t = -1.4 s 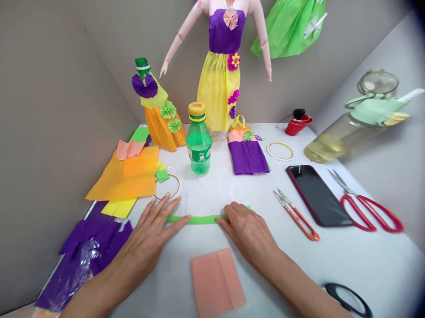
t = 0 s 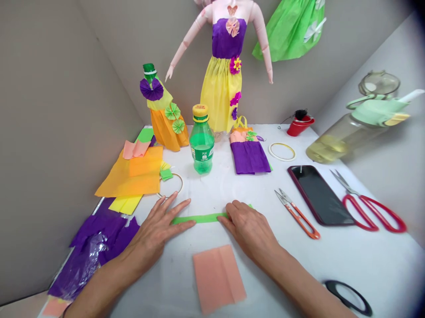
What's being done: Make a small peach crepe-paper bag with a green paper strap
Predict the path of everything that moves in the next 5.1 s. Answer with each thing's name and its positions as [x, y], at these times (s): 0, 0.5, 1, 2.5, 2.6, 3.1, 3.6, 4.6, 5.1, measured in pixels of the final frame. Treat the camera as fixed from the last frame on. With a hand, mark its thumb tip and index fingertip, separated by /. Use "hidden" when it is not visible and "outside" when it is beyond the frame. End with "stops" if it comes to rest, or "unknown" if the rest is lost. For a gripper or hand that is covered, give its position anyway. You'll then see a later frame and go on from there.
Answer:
long green crepe-paper strip: [205, 218] [205, 219] [215, 222] [210, 214] [210, 215] stops
left hand: [162, 223]/[194, 222] [146, 239]/[172, 227] [209, 225]/[209, 230] [230, 212]/[233, 217] [230, 213]/[232, 217] [230, 214]/[231, 217] [234, 214]/[233, 221] [231, 214]/[237, 220] [244, 213]/[238, 218]
right hand: [224, 217]/[231, 220] [224, 217]/[231, 222] [250, 202]/[264, 221] [256, 212]/[254, 214] [254, 213]/[253, 214] [256, 211]/[253, 214] [259, 212]/[255, 217] [258, 212]/[252, 218] [259, 212]/[256, 219]

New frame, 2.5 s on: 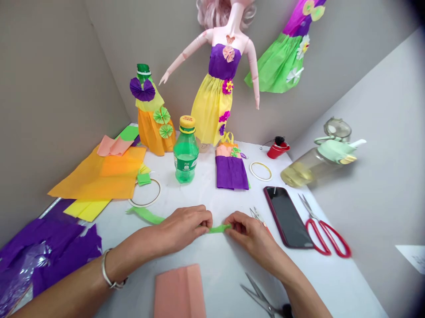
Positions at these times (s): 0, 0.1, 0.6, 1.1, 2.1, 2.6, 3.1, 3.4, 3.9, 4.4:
left hand: [204, 227]/[206, 232] [203, 228]/[205, 233] [203, 229]/[204, 232] [208, 229]/[206, 236] [204, 230]/[209, 236] [217, 230]/[210, 234] [219, 230]/[210, 231] [218, 229]/[210, 232] [217, 226]/[211, 231] [189, 232]/[187, 231]
right hand: [229, 229]/[227, 231] [227, 230]/[226, 231] [229, 228]/[226, 231] [232, 229]/[227, 234] [231, 229]/[225, 234] [232, 229]/[228, 236] [236, 226]/[240, 235] [240, 227]/[244, 232] [225, 219]/[223, 228] [221, 226]/[219, 231]

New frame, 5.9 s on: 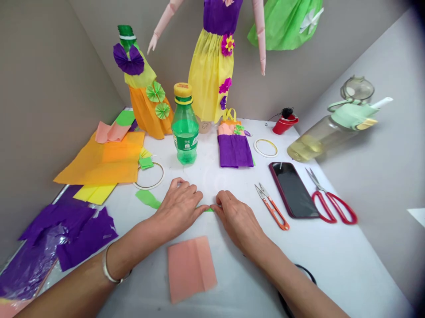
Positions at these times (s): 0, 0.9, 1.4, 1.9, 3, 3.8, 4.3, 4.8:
left hand: [207, 204]/[195, 208] [198, 206]/[187, 210] [197, 205]/[187, 210] [167, 207]/[164, 205] [155, 210]/[158, 216] [182, 206]/[167, 209] [176, 205]/[174, 206] [165, 221]/[190, 211]
right hand: [216, 206]/[218, 209] [235, 203]/[242, 209] [207, 198]/[201, 201] [203, 200]/[203, 202] [199, 204]/[202, 205] [198, 207]/[199, 206] [205, 200]/[203, 205] [203, 207]/[201, 206]

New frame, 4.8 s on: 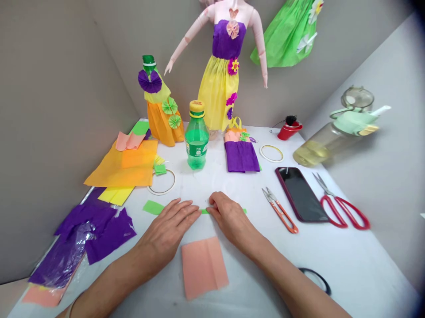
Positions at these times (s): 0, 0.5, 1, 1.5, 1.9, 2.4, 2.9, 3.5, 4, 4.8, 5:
long green crepe-paper strip: [198, 211] [196, 212] [199, 212] [199, 215] [197, 217] [197, 214] [196, 221] [184, 204] [180, 195] [175, 189] [169, 187]
left hand: [179, 221]/[201, 212] [188, 204]/[191, 207] [196, 209]/[196, 213] [198, 215]/[198, 214] [198, 214]/[196, 222] [193, 212]/[189, 220] [195, 224]/[197, 230] [182, 205]/[192, 205] [179, 189]/[186, 184] [172, 183]/[176, 178] [162, 177]/[166, 172]
right hand: [213, 209]/[211, 208] [215, 205]/[213, 209] [215, 207]/[209, 204] [208, 212]/[207, 217] [210, 212]/[208, 219] [216, 208]/[217, 214] [221, 206]/[223, 212] [208, 225]/[201, 225] [197, 218]/[185, 214] [185, 232]/[188, 218] [180, 231]/[186, 231]

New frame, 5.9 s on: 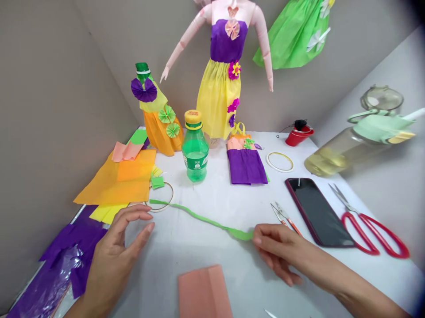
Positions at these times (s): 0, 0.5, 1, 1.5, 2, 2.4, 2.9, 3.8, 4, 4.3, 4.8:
long green crepe-paper strip: [198, 216] [204, 216] [205, 227] [206, 230] [209, 231] [211, 232] [212, 233] [209, 230] [208, 229] [207, 228] [202, 239]
left hand: [151, 224]/[149, 218] [192, 220]/[204, 220] [195, 232]/[196, 238] [235, 237]/[241, 235] [237, 237]/[241, 245] [240, 241]/[243, 248] [244, 250]/[249, 253] [202, 218]/[203, 220] [195, 220]/[197, 218] [189, 223]/[187, 222] [180, 230]/[176, 234]
right hand: [252, 236]/[265, 255] [236, 250]/[234, 246] [252, 249]/[250, 260] [252, 245]/[251, 241] [256, 250]/[255, 253] [256, 250]/[255, 257] [267, 261]/[256, 261] [259, 256]/[258, 264] stops

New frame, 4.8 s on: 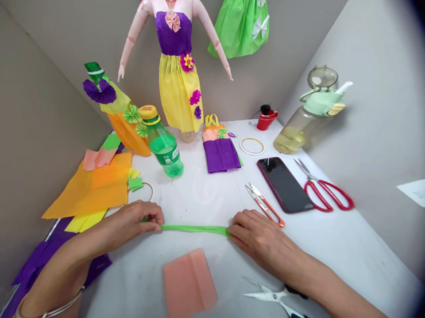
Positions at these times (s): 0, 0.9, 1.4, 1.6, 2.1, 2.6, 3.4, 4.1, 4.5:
long green crepe-paper strip: [182, 228] [177, 226] stops
left hand: [160, 225]/[157, 229] [157, 221]/[155, 227] [154, 220]/[153, 227] [154, 220]/[152, 227] [156, 220]/[162, 229] [156, 221]/[165, 228] [168, 225]/[164, 230] [181, 227]/[164, 227] [181, 225]/[164, 226]
right hand: [234, 233]/[233, 239] [218, 225]/[228, 233] [211, 221]/[221, 229] [211, 221]/[221, 228] [210, 230]/[199, 232] [218, 227]/[209, 230] [214, 228]/[212, 234] [216, 223]/[218, 232] [217, 223]/[218, 232]

